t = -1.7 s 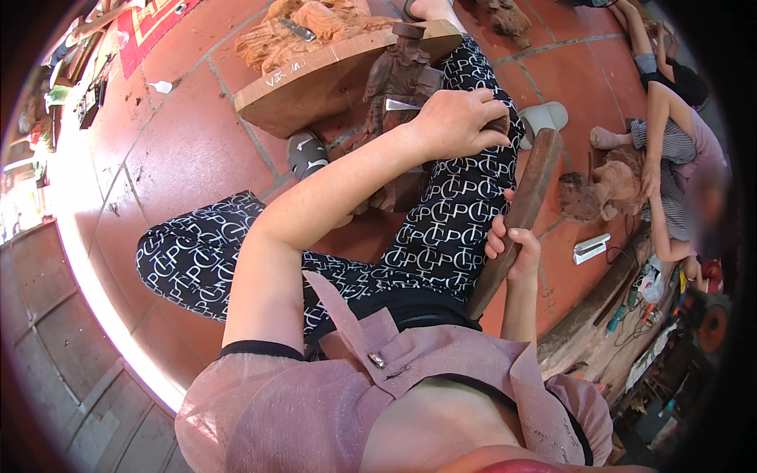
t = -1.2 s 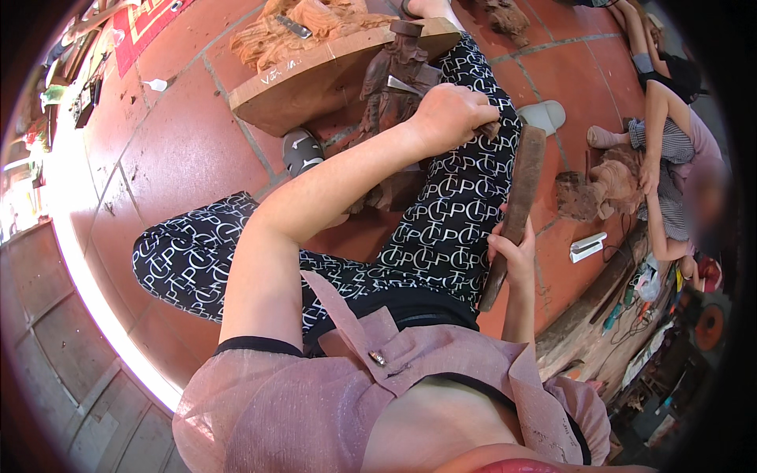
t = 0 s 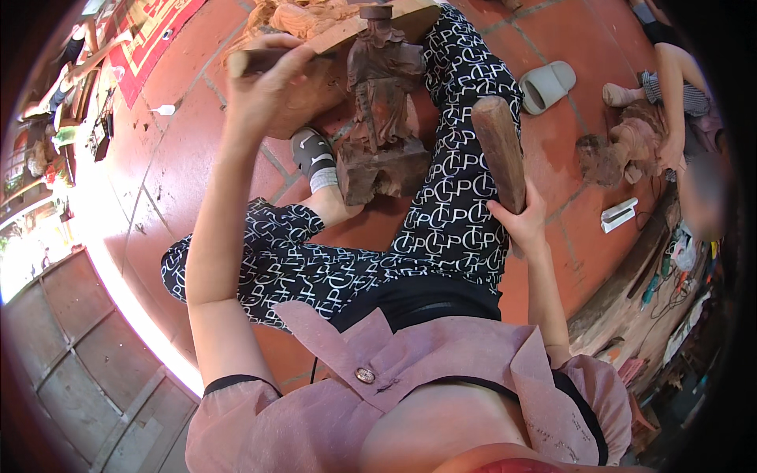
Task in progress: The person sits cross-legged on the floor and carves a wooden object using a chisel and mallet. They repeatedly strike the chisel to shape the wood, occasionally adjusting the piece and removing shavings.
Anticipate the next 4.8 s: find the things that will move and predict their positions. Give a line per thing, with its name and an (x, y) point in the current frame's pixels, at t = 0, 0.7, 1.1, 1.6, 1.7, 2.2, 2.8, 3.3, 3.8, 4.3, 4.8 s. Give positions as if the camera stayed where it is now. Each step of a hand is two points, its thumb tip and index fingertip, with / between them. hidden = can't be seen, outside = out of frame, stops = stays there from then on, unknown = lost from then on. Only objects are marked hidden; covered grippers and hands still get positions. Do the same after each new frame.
wood-handled chisel: (274, 58) (319, 45) (343, 34) (346, 20) (338, 15) (344, 27) (347, 43) (351, 40) (362, 28) (344, 31) (359, 27)
long wooden mallet: (506, 168) (496, 166) (492, 142) (526, 89) (527, 96) (522, 119) (527, 96) (513, 62) (504, 51) (503, 82) (506, 75)
left hand: (315, 55)/(308, 47) (338, 57)/(331, 38) (354, 50)/(351, 25) (359, 28)/(352, 9) (352, 28)/(346, 7) (351, 41)/(341, 17) (360, 33)/(349, 5) (365, 25)/outside (370, 40)/(362, 4) (354, 42)/(338, 17) (368, 40)/(358, 13)
right hand: (491, 202)/(504, 178) (487, 204)/(501, 180) (488, 188)/(504, 145) (492, 105)/(515, 38) (498, 118)/(514, 54) (503, 151)/(498, 79) (493, 117)/(519, 38) (481, 68)/outside (492, 67)/outside (507, 114)/(504, 32) (505, 99)/(507, 15)

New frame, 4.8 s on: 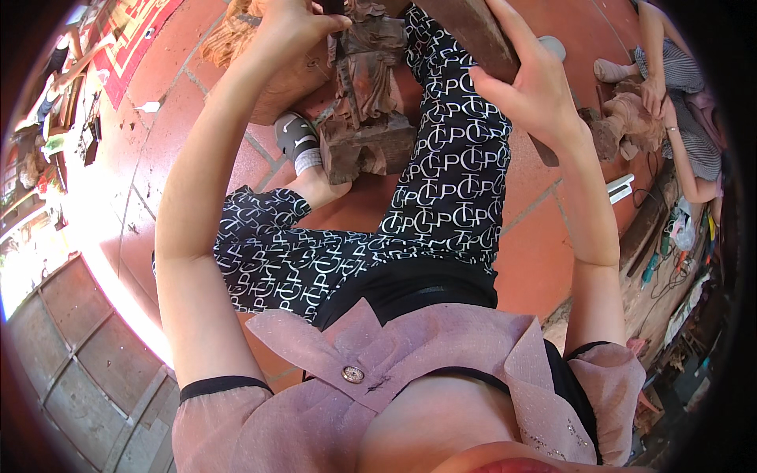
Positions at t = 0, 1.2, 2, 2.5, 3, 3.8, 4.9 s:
wood-handled chisel: (332, 8) (322, 16) (321, 12) (327, 22) (335, 22) (327, 11) (314, 7)
long wooden mallet: (485, 43) (462, 42) (466, 31) (428, 19) (446, 28) (473, 39) (450, 34)
left hand: (342, 21)/outside (339, 27)/(333, 1) (332, 28)/(321, 5) (336, 34)/(330, 7) (348, 38)/(339, 20) (335, 23)/outside (338, 12)/outside
right hand: (485, 69)/outside (488, 87)/outside (471, 59)/outside (467, 54)/outside (488, 72)/outside (494, 86)/(490, 5) (478, 87)/(464, 0)

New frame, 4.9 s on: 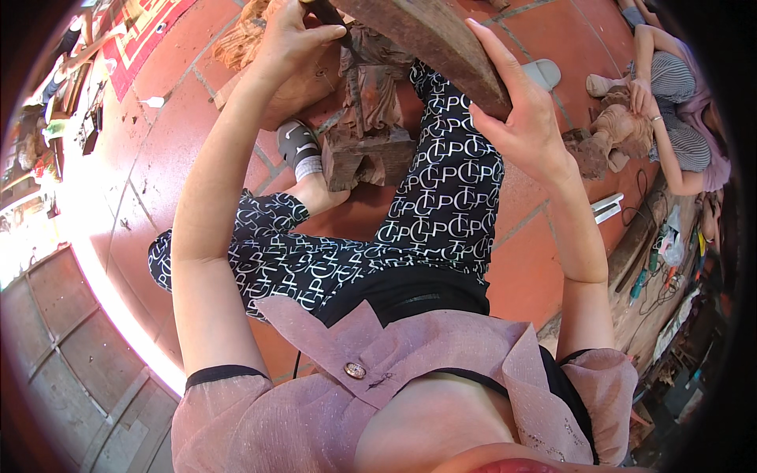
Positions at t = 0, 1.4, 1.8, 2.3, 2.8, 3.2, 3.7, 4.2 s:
wood-handled chisel: (331, 19) (334, 13) (332, 17) (332, 16) (347, 13) (347, 16) (346, 20) (326, 38)
long wooden mallet: (455, 53) (463, 6) (451, 18) (446, 20) (455, 16) (438, 17) (443, 17) (415, 27)
left hand: (353, 26)/outside (343, 23)/outside (339, 29)/outside (339, 28)/outside (349, 29)/(350, 2) (348, 27)/outside (351, 40)/(344, 9) (322, 30)/outside
right hand: (477, 103)/(471, 23) (461, 14)/outside (458, 32)/outside (461, 41)/outside (467, 37)/outside (459, 39)/outside (470, 48)/outside (464, 64)/outside

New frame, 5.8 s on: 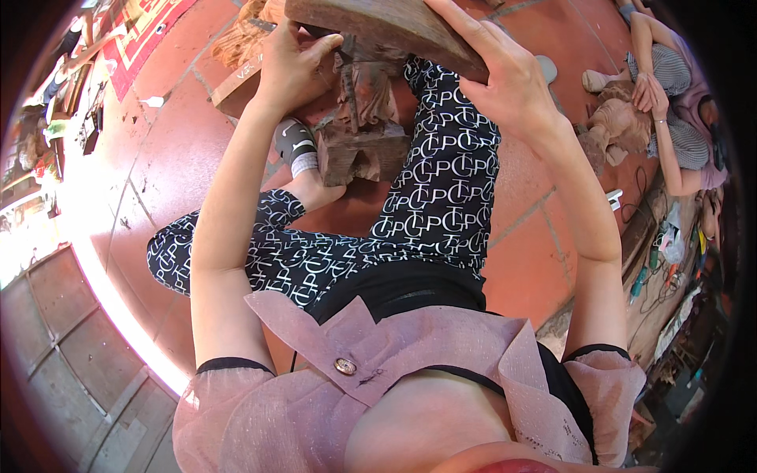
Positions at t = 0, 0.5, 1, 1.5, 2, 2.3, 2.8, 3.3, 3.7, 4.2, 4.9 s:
wood-handled chisel: (319, 33) (335, 24) (344, 18) (344, 15) (348, 25) (310, 16) (353, 39) (324, 11) (306, 66) (303, 74) (300, 63)
long wooden mallet: (432, 35) (450, 39) (461, 27) (457, 22) (453, 35) (484, 78) (479, 109) (496, 112) (500, 109) (501, 110) (387, 48)
left hand: (332, 38)/(325, 24) (345, 35)/(334, 11) (353, 31)/(345, 8) (353, 29)/outside (357, 32)/outside (326, 16)/outside (366, 46)/(357, 18) (348, 10)/(339, 7) (291, 51)/(284, 46) (303, 86)/(285, 64) (297, 76)/(283, 55)
right hand: (471, 77)/outside (477, 73)/outside (472, 56)/outside (477, 57)/outside (483, 75)/(466, 2) (479, 111)/(484, 44) (470, 136)/(477, 76) (478, 132)/(487, 94) (480, 131)/(487, 101) (481, 131)/(489, 102) (427, 84)/(393, 9)

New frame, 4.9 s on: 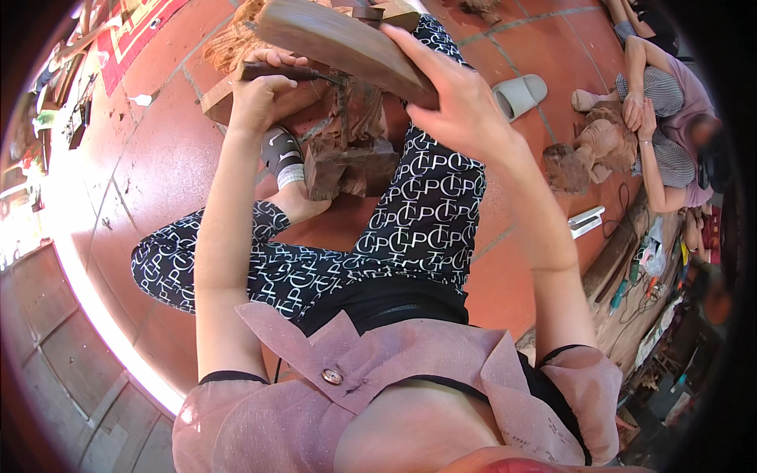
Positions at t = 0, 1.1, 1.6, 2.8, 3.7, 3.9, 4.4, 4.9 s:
wood-handled chisel: (293, 73) (297, 59) (307, 64) (306, 66) (327, 52) (332, 49) (421, 73) (443, 85)
long wooden mallet: (384, 65) (393, 28) (379, 32) (404, 48) (424, 50) (421, 46) (500, 130) (493, 160)
left hand: (289, 86)/(277, 64) (297, 68)/(283, 46) (313, 75)/(312, 58) (318, 78)/(309, 59) (334, 65)/(344, 47) (347, 68)/(348, 57) (443, 83)/(437, 68) (457, 90)/(449, 85)
right hand: (421, 104)/(395, 26) (459, 60)/outside (451, 58)/outside (463, 81)/outside (460, 72)/(404, 7) (468, 82)/(430, 17) (480, 155)/(494, 101) (476, 177)/(483, 151)

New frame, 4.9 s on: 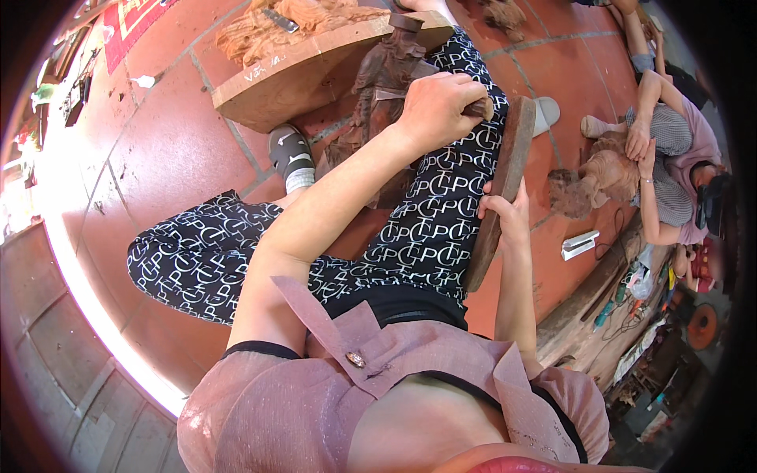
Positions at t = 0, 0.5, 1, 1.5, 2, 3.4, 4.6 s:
wood-handled chisel: (471, 106) (468, 107) (461, 101) (438, 81) (475, 110) (467, 97) (461, 107)
long wooden mallet: (506, 183) (503, 184) (511, 172) (504, 172) (506, 182) (532, 182) (508, 173)
left hand: (484, 113)/(477, 108) (481, 109)/(465, 106) (471, 107)/(456, 97) (467, 96)/(443, 92) (476, 115)/(475, 105) (477, 100)/(463, 95) (468, 112)/(460, 106)
right hand: (488, 198)/(497, 172) (482, 201)/(497, 169) (492, 196)/(511, 174) (485, 194)/(503, 169) (482, 208)/(500, 183) (495, 194)/(518, 171) (481, 197)/(501, 170)

